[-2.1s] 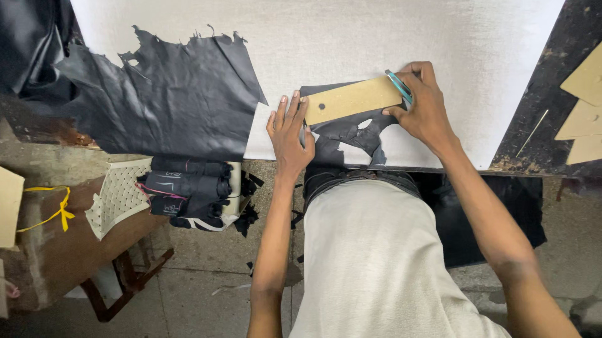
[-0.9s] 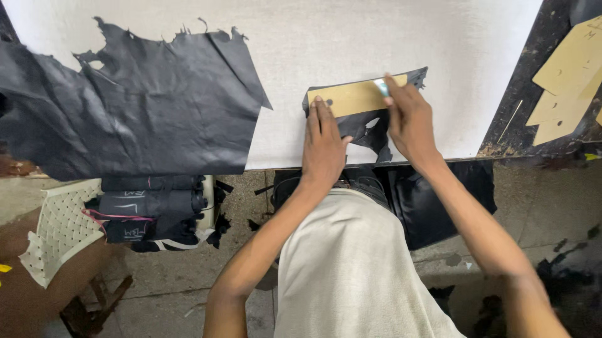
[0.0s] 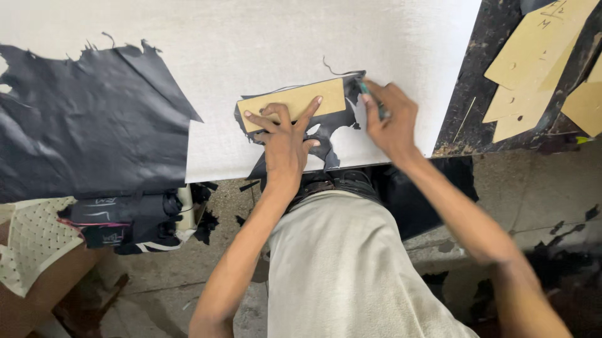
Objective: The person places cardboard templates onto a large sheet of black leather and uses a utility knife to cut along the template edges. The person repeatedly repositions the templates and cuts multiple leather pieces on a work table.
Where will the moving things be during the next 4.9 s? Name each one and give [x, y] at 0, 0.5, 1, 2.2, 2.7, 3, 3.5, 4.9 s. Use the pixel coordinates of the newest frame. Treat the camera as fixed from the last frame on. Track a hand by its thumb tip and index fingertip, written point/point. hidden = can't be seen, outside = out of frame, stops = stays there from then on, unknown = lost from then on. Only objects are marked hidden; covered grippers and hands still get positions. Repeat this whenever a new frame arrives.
teal utility knife: [371, 97] [342, 97] [358, 104] [249, 153] [351, 113] [366, 120] [366, 119] [434, 123]
narrow rectangular cardboard template: [292, 103] [288, 100] [293, 101] [297, 109] [295, 106] [302, 108] [304, 109] [309, 109]
left hand: [314, 140]/[317, 92] [307, 140]/[322, 92] [301, 141]/[317, 94] [285, 97]/[315, 96] [251, 134]/[255, 119] [255, 137]/[257, 123] [258, 140]/[260, 126] [272, 134]/[292, 115]
right hand: [367, 96]/[365, 82] [340, 120]/[343, 101] [362, 120]/[365, 116] [259, 167]/[256, 153] [342, 113]/[350, 102] [346, 116]/[352, 110] [349, 118]/[354, 116] [383, 129]/[365, 111]

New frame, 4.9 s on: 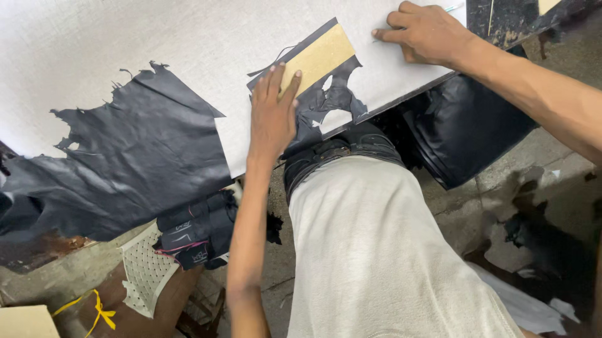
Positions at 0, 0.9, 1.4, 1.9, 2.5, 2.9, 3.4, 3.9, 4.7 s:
teal utility knife: [453, 8] outside outside outside [407, 23] [389, 22] [157, 79] [370, 97] [420, 13]
narrow rectangular cardboard template: [313, 62] [369, 78] [373, 73] [409, 20] hidden hidden hidden hidden hidden
small black leather scrap with holes: [327, 99] [381, 92] [389, 83] [382, 92] [322, 116] hidden hidden hidden hidden
rectangular black leather strip: [296, 50] outside outside outside hidden hidden hidden hidden hidden
large ragged black leather sheet: [132, 155] [132, 155] [132, 155] [132, 155] [132, 155] [132, 155] [160, 146] [295, 162] [260, 15]
left hand: [290, 104]/[300, 75] [366, 101]/[344, 80] [378, 83]/[359, 83] [370, 76]/[360, 86] [352, 125]/[355, 120] [249, 188]/[241, 182] [131, 228]/[118, 245] [224, 242]/[227, 243] [169, 154]/[137, 152]
right hand: [398, 46]/[371, 37] outside outside outside [380, 52]/[378, 41] [357, 41]/[358, 38] [186, 98]/[202, 75] [355, 87]/[372, 80] [387, 10]/[399, 10]

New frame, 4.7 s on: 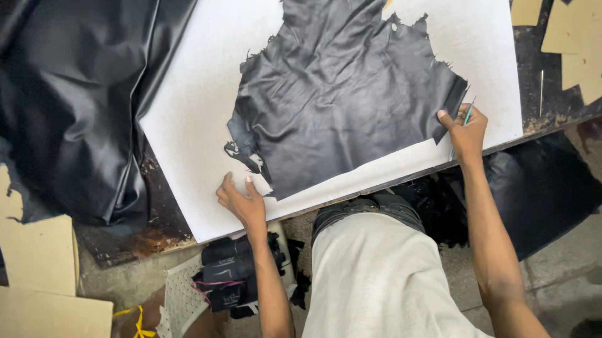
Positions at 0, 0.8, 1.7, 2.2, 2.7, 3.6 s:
teal utility knife: [467, 117] [471, 112] [477, 76] stops
large ragged black leather sheet: [343, 99] [344, 110] [339, 111] [323, 124] [302, 119] [301, 139]
left hand: [252, 177]/[232, 170] [219, 166]/[216, 162] [200, 130]/[196, 130] [311, 156]/[298, 130] [210, 87]/[199, 74] [348, 112]/[324, 95]
right hand: [441, 111]/[450, 113] [449, 110]/[457, 114] [268, 175]/[272, 142] [290, 127]/[270, 115] [263, 137]/[255, 104] [408, 71]/[413, 76]

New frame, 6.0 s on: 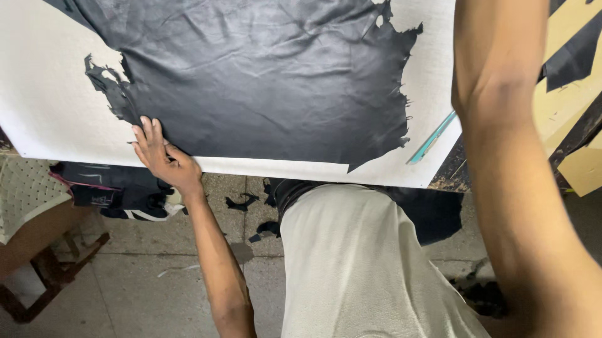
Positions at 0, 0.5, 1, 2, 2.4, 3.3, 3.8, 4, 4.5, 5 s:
wide cardboard template with triangular hole: hidden [566, 201] [468, 188] [320, 124] [324, 120] [334, 117] [325, 114] [323, 105] stops
left hand: [163, 141]/[156, 119] [356, 114]/[348, 77] [301, 145]/[280, 116] [261, 167]/[257, 153] [262, 162]/[261, 154] [335, 140]/[337, 121] [372, 125]/[382, 97] [368, 123]/[381, 98] [364, 127]/[389, 114] [368, 126]/[389, 109]

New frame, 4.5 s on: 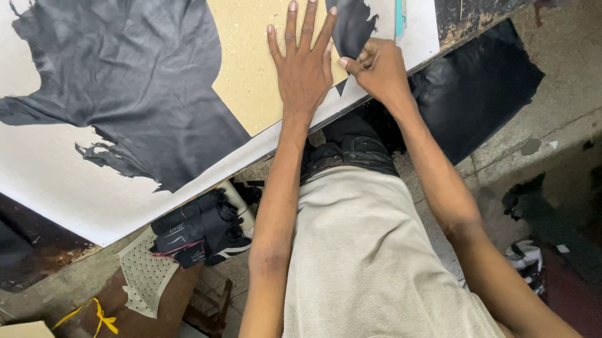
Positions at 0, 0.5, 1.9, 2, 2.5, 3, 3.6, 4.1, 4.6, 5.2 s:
teal utility knife: [400, 17] [400, 17] [400, 17] [400, 17] [400, 17] [400, 17] [400, 17] [355, 50] [353, 56] [227, 20]
wide cardboard template with triangular hole: [268, 52] [266, 55] [270, 49] [272, 52] [270, 48] [275, 47] [270, 48] [271, 51] [266, 39] [265, 72]
left hand: [323, 44]/[331, 9] [326, 41]/[329, 7] [277, 98]/[275, 75] [255, 130]/[243, 116] [255, 136]/[244, 127] [263, 129]/[255, 122] [262, 127]/[257, 121] [260, 130]/[256, 124] [253, 132]/[249, 125] [308, 105]/[268, 54]
right hand: [340, 58]/[357, 60] [342, 70]/[355, 78] [368, 80]/[368, 73] [352, 77]/[348, 67] [344, 71]/[337, 58] [348, 87]/[349, 79] outside [356, 40]/[357, 26] [337, 66]/[337, 46] [234, 26]/[202, 10]

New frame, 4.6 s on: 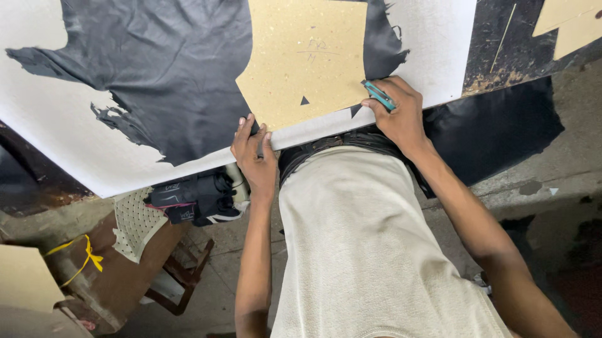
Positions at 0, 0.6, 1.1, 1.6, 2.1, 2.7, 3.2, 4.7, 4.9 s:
teal utility knife: [379, 95] [272, 30] [378, 43] [373, 54] [383, 140] [342, 88] [256, 78] hidden [252, 86]
wide cardboard template with triangular hole: [305, 58] [295, 86] [309, 86] [307, 81] [306, 78] [306, 84] [299, 81] [319, 31] [310, 29]
left hand: [267, 137]/[265, 129] [325, 127]/[303, 73] [336, 119]/[321, 61] [339, 116]/[323, 54] [342, 117]/[319, 53] [330, 135]/[293, 103] [325, 123]/[287, 93] [283, 57]/[272, 31] [276, 56]/[270, 33]
right hand: [362, 103]/[367, 86] [279, 41]/[255, 20] [381, 52]/[368, 31] [369, 59]/[374, 45] [379, 142]/[380, 130] [353, 104]/[346, 95] [275, 80]/[236, 76] [294, 137]/[295, 124] [243, 95]/[240, 79]

